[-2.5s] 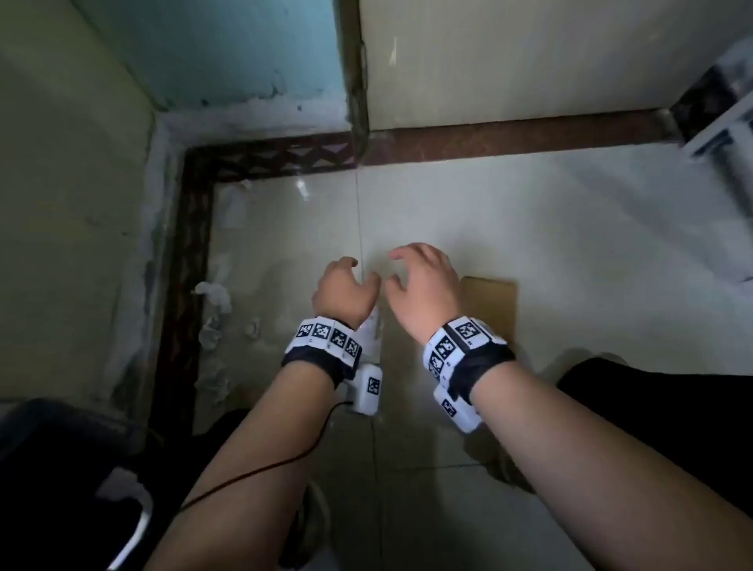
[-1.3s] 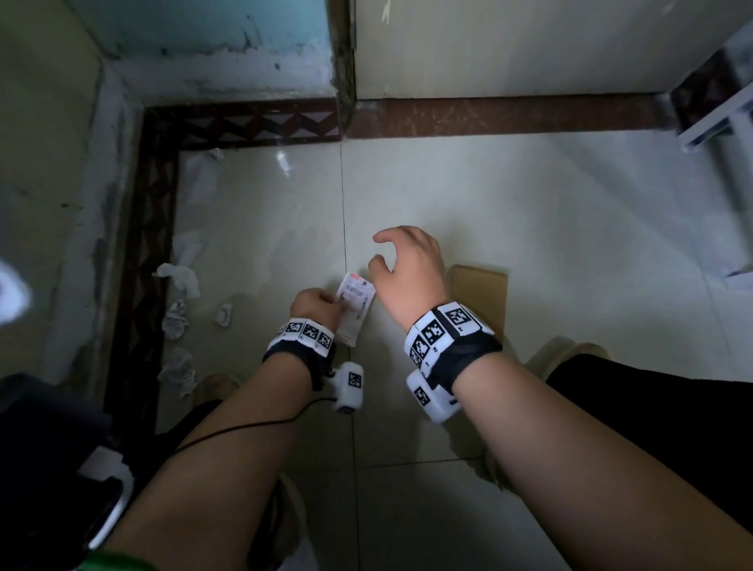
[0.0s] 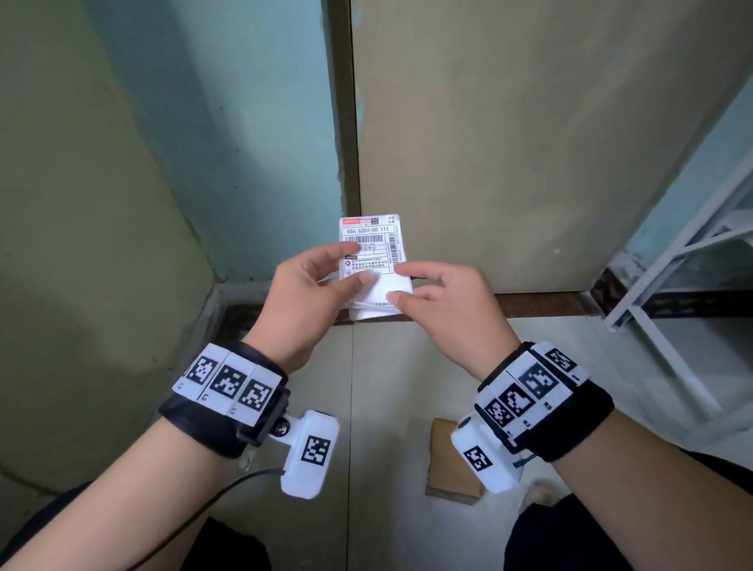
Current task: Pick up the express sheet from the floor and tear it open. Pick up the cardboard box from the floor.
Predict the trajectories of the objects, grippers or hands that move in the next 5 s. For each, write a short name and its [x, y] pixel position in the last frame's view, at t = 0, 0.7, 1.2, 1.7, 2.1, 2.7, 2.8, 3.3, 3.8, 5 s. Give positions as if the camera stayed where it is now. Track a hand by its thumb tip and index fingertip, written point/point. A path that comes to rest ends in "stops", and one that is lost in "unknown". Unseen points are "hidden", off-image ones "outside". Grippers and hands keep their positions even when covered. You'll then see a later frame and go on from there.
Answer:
white printed express label: [372, 264] [394, 257] [389, 268] [391, 277] [389, 277] [395, 253] [397, 250] [399, 275] [407, 276] [405, 336]
glossy label backing paper: hidden hidden hidden [370, 301] [365, 299] [350, 273] [349, 270] [342, 262] [338, 261] [306, 562]
left hand: [366, 278]/[359, 253] [358, 294]/[368, 276] [355, 309]/[335, 297] [359, 321]/[357, 321] [354, 325]/[364, 318] [342, 320]/[349, 309] [341, 319]/[348, 308] [340, 325]/[345, 308] [337, 310]/[336, 304] [370, 292]/[376, 318]
right hand: [392, 292]/[396, 266] [402, 281]/[411, 259] [390, 298]/[392, 281] [394, 292]/[396, 299] [407, 282]/[409, 290] [419, 271]/[415, 282] [420, 271]/[417, 280] [420, 273]/[418, 279] [431, 272]/[427, 278] [394, 329]/[402, 328]

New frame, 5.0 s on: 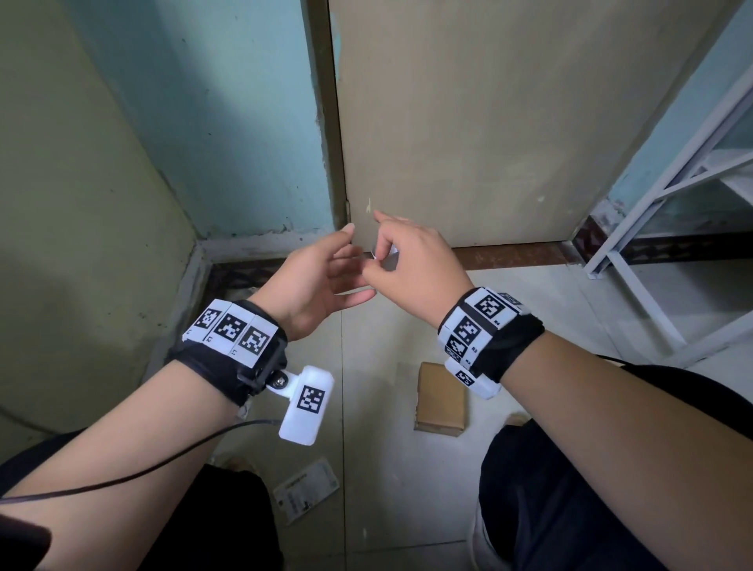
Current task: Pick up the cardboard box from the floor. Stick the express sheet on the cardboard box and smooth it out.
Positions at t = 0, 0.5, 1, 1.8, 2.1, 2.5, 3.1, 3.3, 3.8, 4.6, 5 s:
white printed express label: [387, 259] [362, 253] [366, 240] [387, 261] [401, 258] [442, 229] [449, 301] [461, 324] [493, 352] [464, 304] [449, 238]
small brown cardboard box: [441, 399] [441, 399] [441, 399] [441, 399] [441, 399] [441, 399] [441, 399] [441, 399] [503, 367] [482, 308] [473, 222]
left hand: [354, 229]/[360, 255] [358, 274]/[361, 270] [364, 282]/[328, 267] [392, 300]/[364, 287] [410, 307]/[385, 297] [421, 295]/[402, 286] [446, 367]/[440, 354] [447, 375]/[420, 339] [455, 429]/[449, 367] [443, 388]/[439, 344] [425, 330]/[436, 257]
right hand: [378, 265]/[386, 264] [356, 296]/[363, 291] [379, 249]/[370, 232] [384, 235]/[376, 222] [399, 232]/[402, 214] [448, 204]/[452, 184] [458, 285]/[461, 271] [472, 307]/[472, 292] [500, 336]/[500, 320] [472, 287]/[471, 273] [452, 214]/[453, 202]

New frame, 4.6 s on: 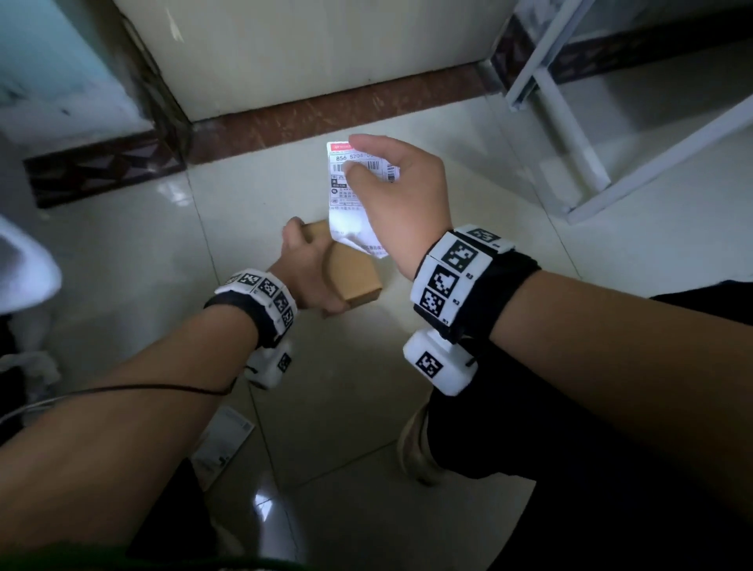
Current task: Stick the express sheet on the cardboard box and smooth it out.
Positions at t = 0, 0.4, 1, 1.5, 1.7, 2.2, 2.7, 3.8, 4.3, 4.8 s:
white printed express label: [349, 200] [270, 71] [175, 124] [228, 74] [236, 54] [263, 48] [255, 56] [142, 153] [114, 182] [110, 201]
small brown cardboard box: [344, 267] [256, 187] [91, 234] [50, 170] [44, 142] [87, 140] [60, 153] [58, 223] [63, 228] [34, 242]
left hand: [349, 313]/[337, 250] [276, 280]/[272, 121] [214, 336]/outside [199, 284]/outside [197, 262]/outside [239, 261]/outside outside/[30, 38] [22, 85]/[66, 72] [8, 95]/[84, 108] [14, 97]/[73, 109]
right hand: [357, 169]/[351, 142] outside [104, 19]/outside outside outside outside outside [83, 64]/outside [42, 92]/[20, 17] [25, 105]/outside

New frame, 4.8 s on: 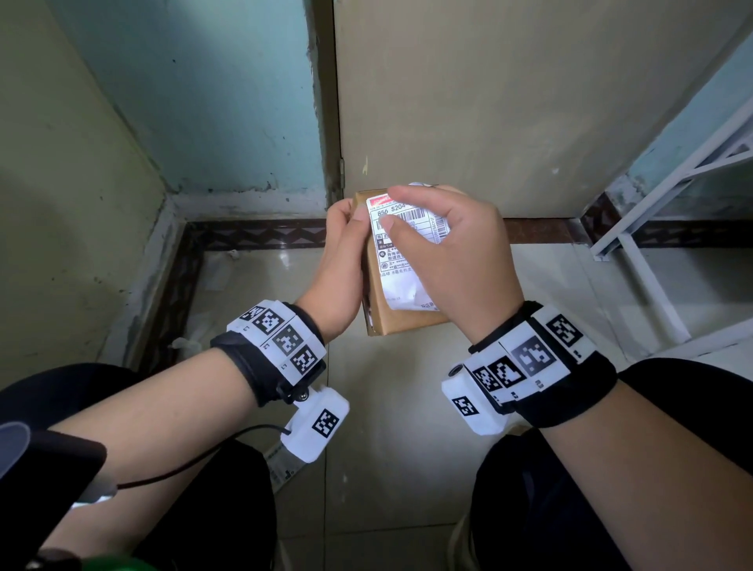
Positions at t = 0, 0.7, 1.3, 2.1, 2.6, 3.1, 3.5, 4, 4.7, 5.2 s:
white printed express label: [398, 255] [403, 254] [406, 258] [402, 263] [399, 263] [401, 261] [401, 246] [390, 235] stops
small brown cardboard box: [399, 264] [401, 260] [404, 262] [402, 264] [400, 263] [401, 261] [397, 258] [385, 239] stops
left hand: [369, 208]/[373, 213] [368, 208]/[373, 209] [377, 205]/[374, 210] [371, 211]/[373, 215] [368, 217]/[367, 215] [364, 197]/[361, 213] [358, 200]/[357, 212] [338, 185]/[338, 201] stops
right hand: [393, 215]/[392, 191] [400, 217]/[397, 191] [400, 218]/[399, 192] [397, 221]/[392, 196] [392, 228]/[379, 201] [382, 240]/[379, 189] [378, 241]/[428, 140] [363, 248]/[414, 192] [362, 283]/[411, 188] [362, 285]/[400, 217]

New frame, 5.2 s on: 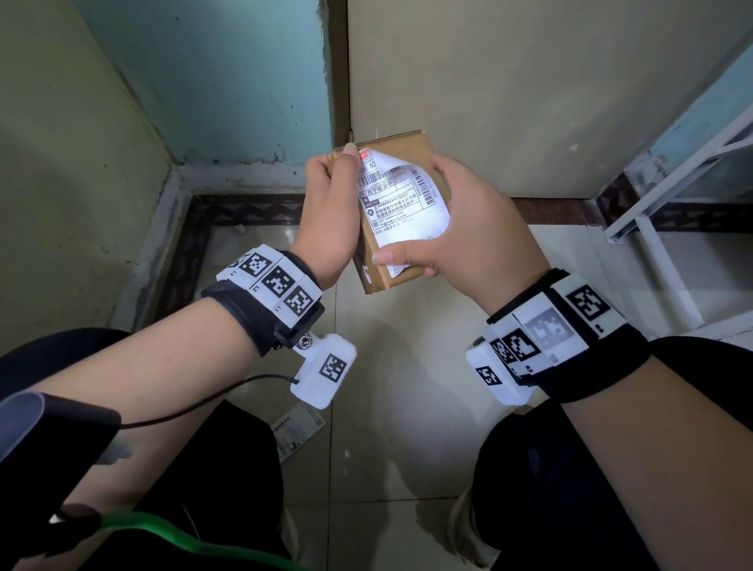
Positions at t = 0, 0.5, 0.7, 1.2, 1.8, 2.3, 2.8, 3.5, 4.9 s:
white printed express label: [400, 206] [394, 193] [382, 188] [370, 179] [369, 183] [379, 189] [383, 197] [384, 192] [401, 219]
small brown cardboard box: [394, 211] [388, 202] [382, 197] [371, 188] [372, 190] [377, 203] [383, 206] [390, 208] [401, 223]
left hand: [346, 148]/[353, 170] [337, 136]/[352, 174] [322, 133]/[341, 171] [303, 135]/[325, 165] [300, 137]/[323, 166] [315, 144]/[330, 171] [326, 135]/[344, 174] [340, 128]/[356, 167] [364, 148]/[367, 179]
right hand: [375, 255]/[415, 185] [370, 236]/[417, 203] [372, 228]/[407, 202] [383, 209]/[408, 176] [430, 198]/[425, 169] [386, 205]/[424, 195] [385, 196]/[438, 212] [399, 169]/[427, 193] [388, 181]/[433, 199]

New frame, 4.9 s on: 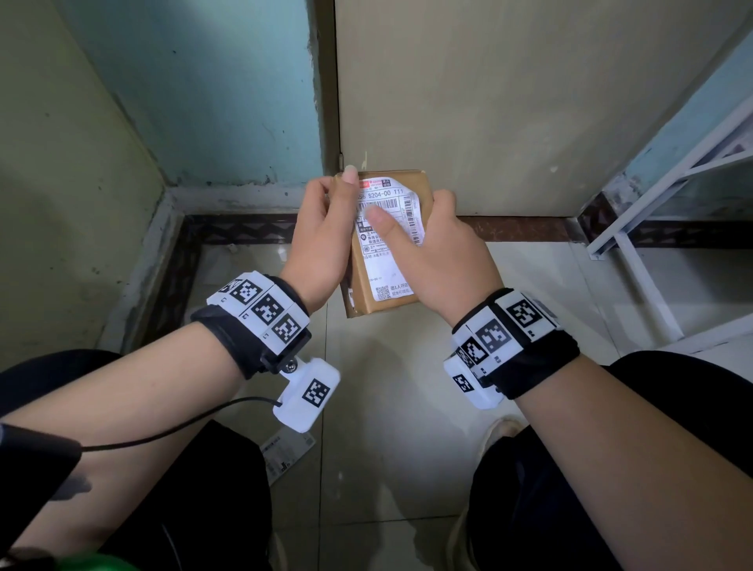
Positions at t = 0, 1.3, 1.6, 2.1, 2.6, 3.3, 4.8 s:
white printed express label: [386, 240] [391, 263] [387, 267] [386, 270] [383, 282] [349, 252] [365, 223]
small brown cardboard box: [386, 244] [395, 264] [392, 266] [391, 273] [387, 281] [354, 255] [371, 230]
left hand: [350, 174]/[353, 203] [352, 180]/[379, 217] [372, 194]/[372, 226] [357, 185]/[371, 231] [378, 187]/[380, 237] [311, 173]/[338, 212] [342, 196]/[358, 178]
right hand: [372, 206]/[416, 221] [433, 187]/[439, 210] [387, 196]/[434, 211] [431, 187]/[435, 216] [404, 195]/[429, 224] [363, 205]/[352, 225] [353, 234]/[367, 206]

